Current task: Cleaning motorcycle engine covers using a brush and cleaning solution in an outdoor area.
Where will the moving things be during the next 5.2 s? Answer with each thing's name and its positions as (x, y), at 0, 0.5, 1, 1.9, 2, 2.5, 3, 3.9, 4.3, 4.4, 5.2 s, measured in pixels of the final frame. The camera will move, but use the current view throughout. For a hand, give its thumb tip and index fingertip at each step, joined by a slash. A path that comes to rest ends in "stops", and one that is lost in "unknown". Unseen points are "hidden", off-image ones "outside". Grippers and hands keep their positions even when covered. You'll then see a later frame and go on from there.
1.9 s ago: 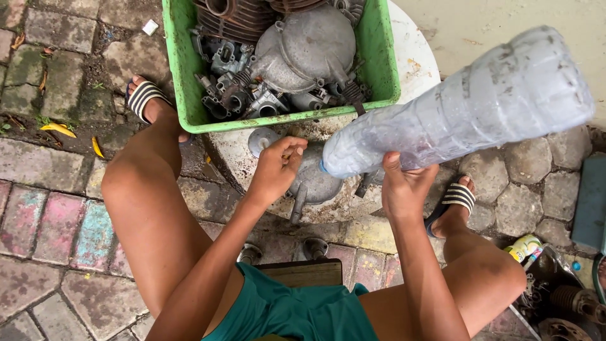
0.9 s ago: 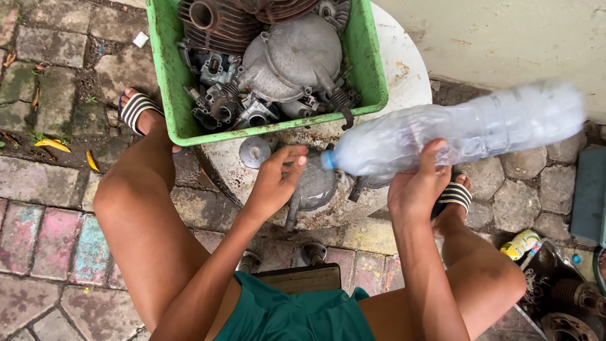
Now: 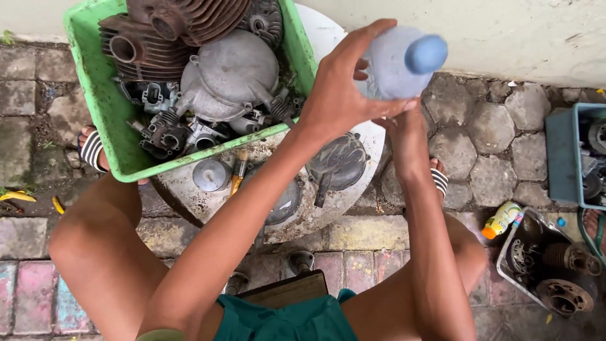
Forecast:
clear plastic bottle with blue cap: (395, 66) (365, 30) (353, 40) stops
small brush with orange-red handle: (237, 180) hidden hidden (223, 191) (227, 195) (257, 197) (266, 205) (263, 194) (262, 191) (255, 192) (271, 193)
left hand: (414, 105)/(394, 24) (398, 59)/outside (358, 95)/(283, 15) (223, 221)/(219, 215) (229, 225)/(224, 218) (231, 212)/(229, 201) (248, 216)/(236, 196) (245, 219)/(233, 195) (254, 218)/(235, 195) (253, 221)/(236, 199) (251, 219)/(234, 188)
right hand: (414, 92)/(393, 67) (345, 105)/(383, 58) (361, 111)/(403, 85) (237, 211)/(221, 200) (240, 214)/(221, 199) (250, 192)/(248, 193) (258, 200)/(261, 210) (251, 191)/(245, 187) (248, 186)/(249, 194) (240, 186)/(235, 186) (262, 188)/(262, 199)

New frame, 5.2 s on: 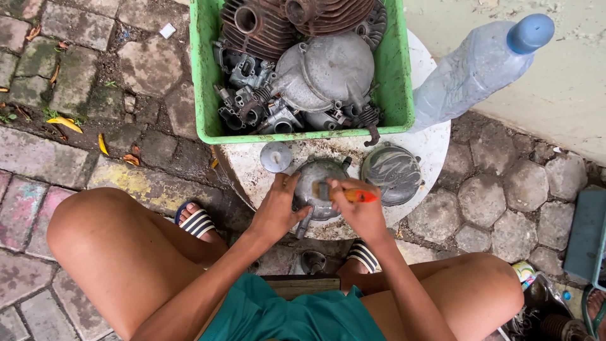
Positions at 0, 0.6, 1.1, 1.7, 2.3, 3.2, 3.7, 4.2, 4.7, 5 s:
small brush with orange-red handle: (345, 193) (360, 196) (359, 201) (354, 211) (353, 206) (354, 217) (345, 228) (350, 242) (350, 248) (340, 261)
left hand: (307, 211)/(297, 177) (314, 215)/(304, 177) (315, 215)/(305, 177) (319, 219)/(306, 179) (318, 216)/(306, 178) (319, 220)/(307, 176) (314, 218)/(307, 177) (314, 220)/(305, 177) (310, 222)/(306, 179) (308, 223)/(305, 179)
right hand: (334, 186)/(330, 196) (348, 182)/(341, 185) (347, 187)/(341, 193) (340, 198)/(336, 209) (343, 197)/(339, 208) (339, 204)/(333, 205) (331, 217)/(325, 211) (337, 224)/(332, 215) (341, 232)/(338, 221) (328, 243)/(324, 232)

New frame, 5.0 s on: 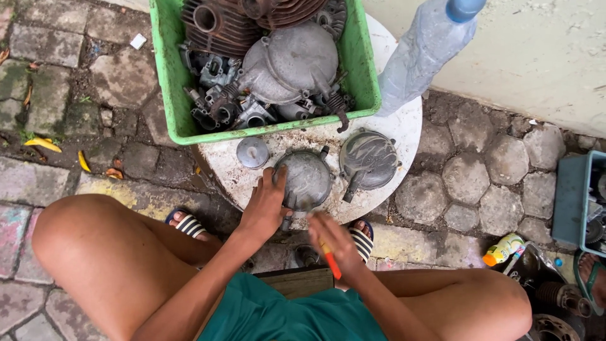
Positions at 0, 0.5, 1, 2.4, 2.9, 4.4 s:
small brush with orange-red handle: (323, 244) (319, 247) (318, 243) (339, 233) (349, 219) (269, 187)
left hand: (291, 213)/(283, 170) (275, 214)/(284, 168) (280, 214)/(283, 165) (290, 215)/(282, 173) (292, 215)/(281, 173) (293, 229)/(277, 227)
right hand: (310, 229)/(305, 218) (311, 232)/(308, 221) (308, 229)/(307, 219) (329, 219)/(325, 211) (333, 202)/(329, 192) (262, 180)/(282, 196)

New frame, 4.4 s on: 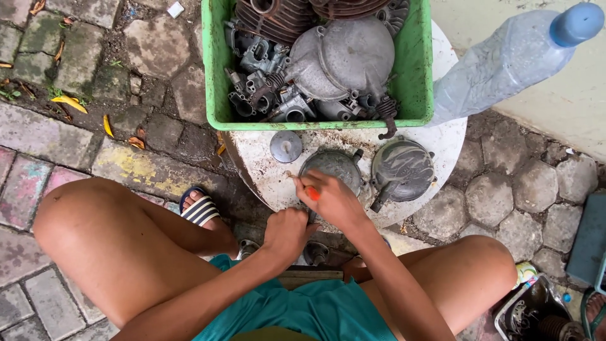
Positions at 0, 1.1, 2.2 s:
small brush with orange-red handle: (305, 188) (322, 194) (353, 177)
left hand: (314, 230)/(298, 225) (319, 228)/(296, 230) (322, 219)/(302, 227)
right hand: (299, 179)/(317, 200) (306, 186)/(328, 207) (339, 166)/(334, 174)

